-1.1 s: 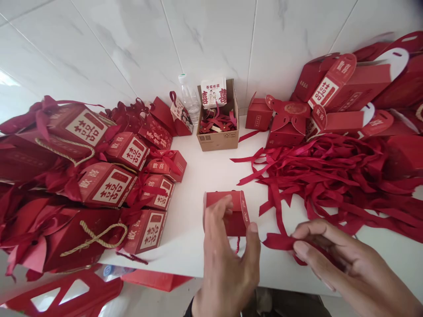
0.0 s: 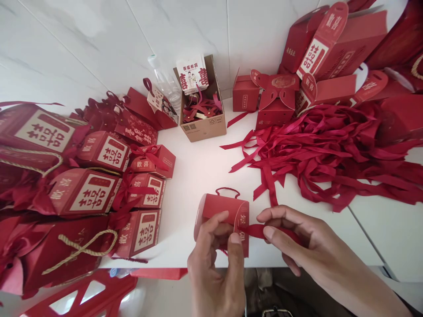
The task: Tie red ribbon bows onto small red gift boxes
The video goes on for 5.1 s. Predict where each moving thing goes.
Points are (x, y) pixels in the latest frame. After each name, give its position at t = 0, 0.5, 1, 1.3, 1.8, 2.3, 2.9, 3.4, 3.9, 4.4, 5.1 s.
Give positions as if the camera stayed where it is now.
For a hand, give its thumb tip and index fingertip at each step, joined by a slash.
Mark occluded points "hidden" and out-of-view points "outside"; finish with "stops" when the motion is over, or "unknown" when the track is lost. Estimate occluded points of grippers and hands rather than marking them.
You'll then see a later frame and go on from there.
small red gift box with cord handles: (222, 222) (223, 223) (217, 228) (217, 230) (219, 233) (219, 237) (225, 244) (242, 240) (245, 238) (243, 234) (243, 233)
red satin ribbon: (259, 232) (252, 231) (230, 238) (234, 241) (210, 219) (206, 222) (209, 222) (206, 241) (238, 241) (233, 239) (234, 238)
left hand: (231, 230)/(227, 216) (232, 227)/(238, 232) (199, 243)/(207, 245) (199, 247)/(204, 250) (190, 225)/(188, 217) (190, 232)/(189, 225) (191, 222)/(199, 234) (168, 233)/(169, 239) (201, 263)/(212, 242) (191, 238)/(196, 231) (206, 241)/(210, 238)
right hand: (259, 222)/(254, 221) (253, 224)/(248, 225) (235, 237)/(225, 223) (248, 231)/(237, 214) (213, 220)/(216, 231) (209, 217)/(214, 233) (212, 223)/(214, 222) (240, 205)/(238, 200) (278, 222)/(269, 214) (270, 227)/(272, 232) (269, 229)/(271, 233)

